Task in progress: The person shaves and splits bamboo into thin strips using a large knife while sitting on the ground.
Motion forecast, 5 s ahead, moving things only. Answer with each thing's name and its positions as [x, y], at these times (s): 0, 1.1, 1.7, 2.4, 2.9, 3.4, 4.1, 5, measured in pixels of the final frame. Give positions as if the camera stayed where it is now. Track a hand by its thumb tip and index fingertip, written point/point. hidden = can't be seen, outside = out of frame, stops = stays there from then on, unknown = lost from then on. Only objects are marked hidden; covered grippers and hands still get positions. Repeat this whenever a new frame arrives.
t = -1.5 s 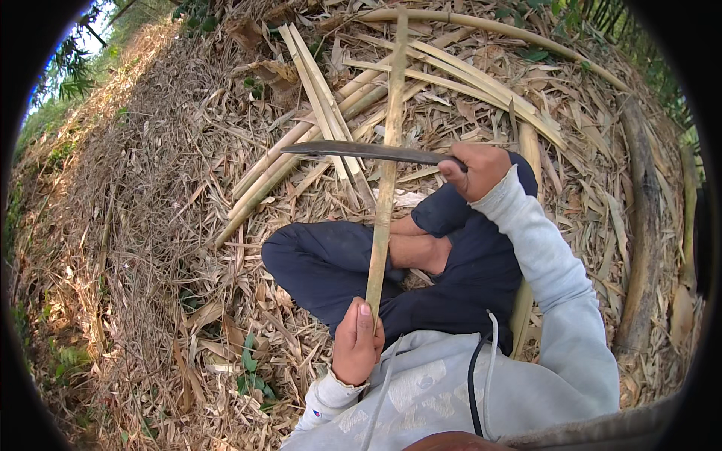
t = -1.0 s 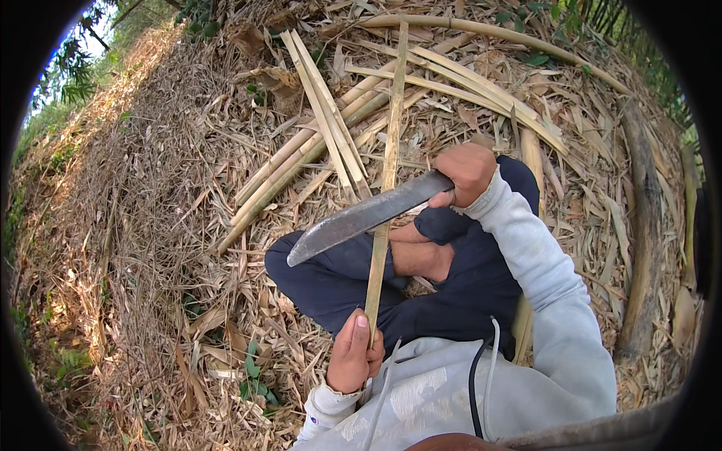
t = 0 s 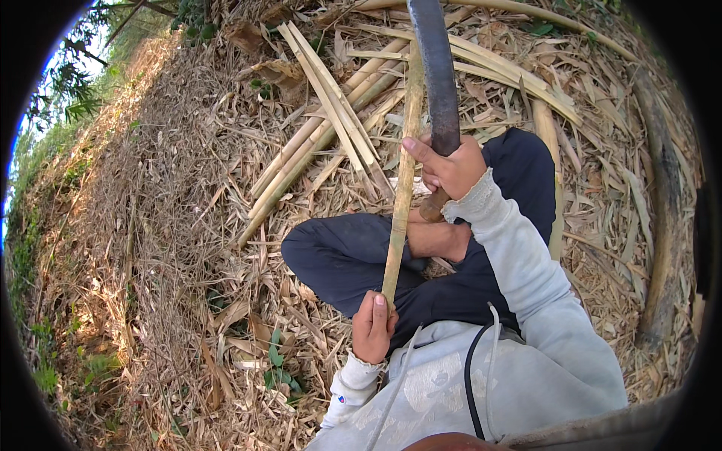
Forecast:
large knife with wooden handle: [442, 101] [441, 121] [431, 131] [427, 142] [396, 174] [359, 226] [357, 192] [416, 93]
long split bamboo strip: [406, 175] [389, 172] [383, 171] [362, 175] [333, 210] [367, 201] [370, 209] [373, 209]
left hand: [377, 295]/[388, 311] [372, 280]/[384, 297] [369, 279]/[382, 296] [358, 272]/[376, 291] [332, 246]/[348, 268] [376, 253]/[387, 268] [376, 273]/[388, 292] [372, 282]/[384, 307]
right hand: [408, 143]/[417, 153] [397, 161]/[408, 167] [396, 168]/[397, 171] [394, 178]/[396, 183] [393, 234]/[394, 229] [385, 238]/[414, 211] [395, 211]/[426, 191] [441, 128]/[471, 129]

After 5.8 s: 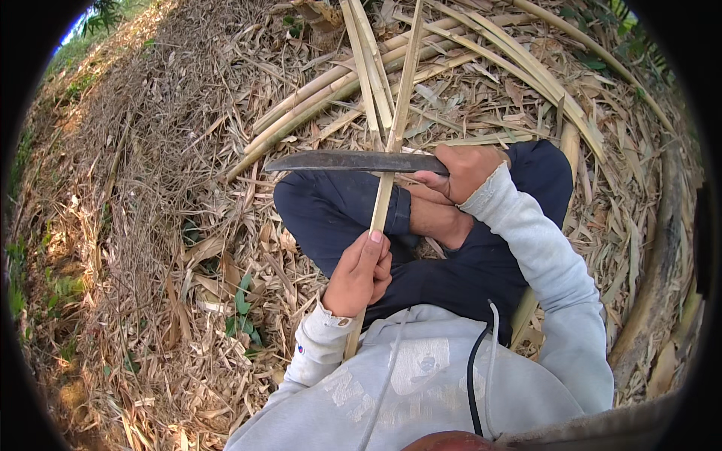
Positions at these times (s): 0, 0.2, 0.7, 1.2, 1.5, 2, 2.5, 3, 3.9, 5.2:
large knife with wooden handle: [381, 161] [372, 223] [369, 208] [363, 182] [362, 202] [424, 93] [401, 154] [452, 78] [471, 94] [470, 109]
long split bamboo strip: [386, 183] [381, 178] [377, 180] [366, 197] [370, 176] [383, 184] [385, 177] [379, 171] [404, 169] [419, 186]
left hand: [372, 236]/[381, 262] [368, 233]/[377, 259] [368, 246]/[378, 267] [365, 244]/[374, 263] [364, 248]/[375, 265] [372, 259]/[381, 274] [371, 268]/[377, 286] [354, 254]/[374, 276] [404, 119]/[402, 121] [380, 136]/[372, 138]
right hand: [407, 190]/[446, 177] [399, 210]/[432, 191] [402, 207]/[439, 188] [400, 199]/[435, 180] [398, 202]/[433, 182] [435, 152]/[469, 144] [433, 154]/[464, 141] [438, 91]/[430, 123] [424, 144]/[426, 150] [431, 167]/[438, 173]

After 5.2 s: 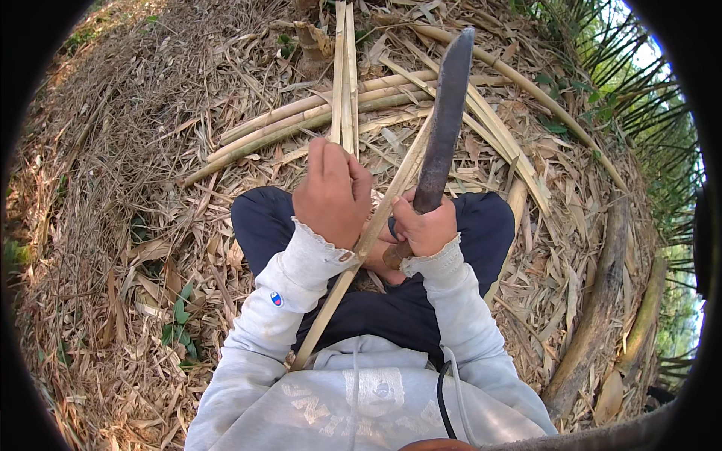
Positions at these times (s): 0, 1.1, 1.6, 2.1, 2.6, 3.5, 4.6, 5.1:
large knife with wooden handle: [439, 156] [483, 189] [371, 188] [332, 240] [345, 261] [473, 161] [421, 227] [419, 226]
long split bamboo strip: [380, 216] [367, 231] [377, 202] [382, 203] [391, 203] [371, 175] [238, 13] [210, 50]
left hand: [357, 165]/[350, 166] [342, 211]/[343, 220] [357, 230]/[360, 257] [357, 241]/[368, 240] [365, 252]/[373, 257] [328, 242]/[330, 265] [271, 7]/[285, 29] [256, 67]/[254, 76]
right hand: [394, 201]/[398, 207] [450, 187]/[449, 195] [405, 234]/[412, 231] [366, 267]/[387, 238] [375, 279]/[411, 249] [480, 185]/[489, 207] [413, 237]/[440, 235] [414, 237]/[439, 235]

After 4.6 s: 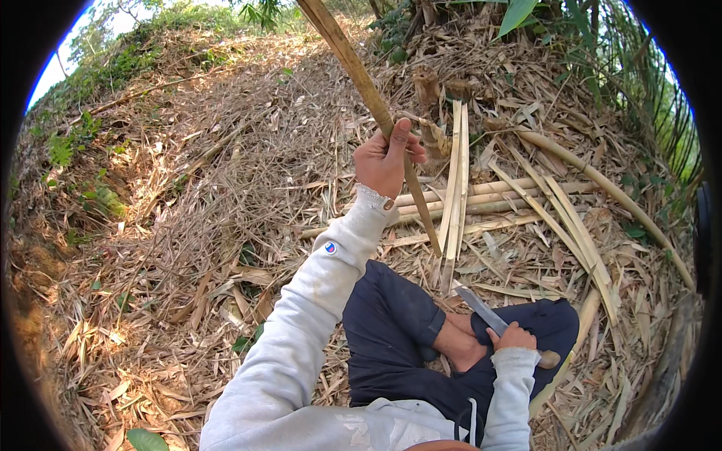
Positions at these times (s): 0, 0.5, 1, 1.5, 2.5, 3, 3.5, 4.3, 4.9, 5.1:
large knife with wooden handle: [499, 325] [497, 324] [500, 328] [506, 317] [488, 337] [498, 313] [452, 265] [458, 272] [420, 279] [472, 284]
long split bamboo strip: [384, 118] [358, 138] [280, 199] [338, 165] [489, 182] [440, 164] [399, 199] [385, 253] [390, 273] [393, 277]
left hand: [408, 122]/[416, 139] [391, 162]/[388, 168] [219, 179]/[253, 120] [217, 96]/[278, 107] [390, 127]/[448, 117] [403, 133]/[441, 129] [370, 191]/[403, 187] [355, 289]/[382, 239] [348, 303]/[378, 264] [358, 321]/[386, 266]
right hand: [490, 332]/[513, 335] [490, 333]/[513, 335] [491, 333]/[514, 336] [499, 320]/[522, 333] [468, 354]/[474, 346] [475, 342]/[483, 322] [451, 307]/[459, 289] [454, 311]/[455, 303] [443, 320]/[446, 313] [460, 314]/[463, 312]

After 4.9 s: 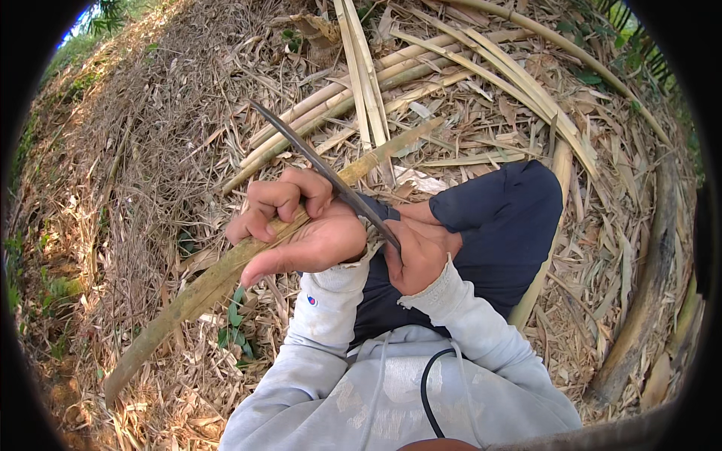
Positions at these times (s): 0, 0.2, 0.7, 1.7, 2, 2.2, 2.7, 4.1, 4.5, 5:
large knife with wooden handle: [347, 194] [415, 173] [394, 185] [382, 219] [387, 213] [407, 201] [466, 184] [383, 236] [381, 216] [345, 260]
long split bamboo strip: [282, 228] [286, 233] [320, 236] [311, 248] [300, 236] [272, 237] [350, 220] [415, 227] [417, 210] [362, 237]
left hand: [242, 304]/[265, 221] [265, 322]/[274, 219] [249, 314]/[287, 244] [238, 286]/[286, 256] [212, 290]/[251, 265] [158, 321]/[188, 299] [231, 283]/[255, 271] [403, 241]/[410, 265] [398, 244]/[407, 268] [352, 258]/[359, 279]
right hand: [394, 232]/[395, 222] [414, 214]/[417, 210] [409, 230]/[418, 225] [422, 241]/[427, 234] [406, 249]/[414, 251] [394, 233]/[402, 241] [430, 170]/[448, 173] [413, 270]/[436, 239] [411, 257]/[442, 231] [373, 275]/[404, 244]

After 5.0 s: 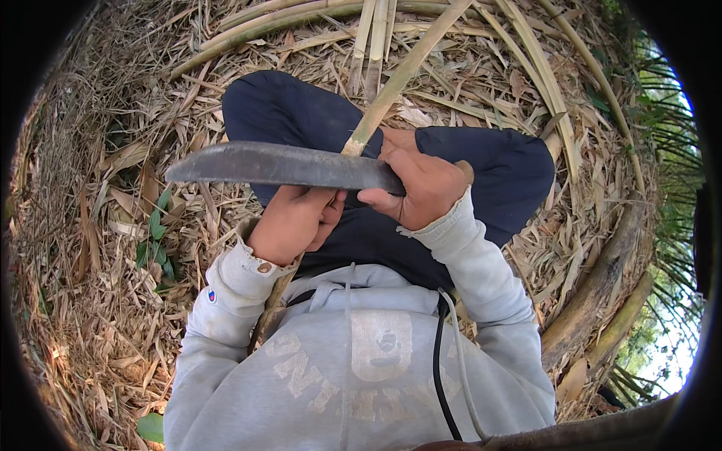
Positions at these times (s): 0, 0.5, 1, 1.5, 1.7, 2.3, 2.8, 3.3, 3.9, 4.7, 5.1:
large knife with wooden handle: [325, 169] [420, 88] [369, 169] [418, 88] [373, 154] [431, 78] [473, 38] [482, 30] [479, 102] [374, 138] [367, 141]
long split bamboo strip: [355, 144] [370, 178] [385, 150] [382, 152] [401, 131] [404, 149] [392, 119] [377, 128] [393, 160] [398, 132] [392, 122]
left hand: [336, 168]/[338, 197] [349, 196]/[351, 231] [353, 197]/[354, 232] [346, 204]/[347, 240] [347, 206]/[348, 242] [336, 246]/[333, 276] [306, 227]/[304, 258] [303, 219]/[304, 235] [361, 156]/[390, 203] [360, 166]/[372, 199] [348, 168]/[358, 203]
right hand: [360, 196]/[402, 168] [429, 148]/[453, 145] [409, 176]/[439, 167] [441, 130]/[459, 128] [422, 161]/[447, 144] [467, 107]/[484, 114] [488, 79]/[492, 92] [493, 82]/[465, 98] [425, 130]/[411, 137] [405, 171]/[435, 160] [410, 152]/[436, 150]

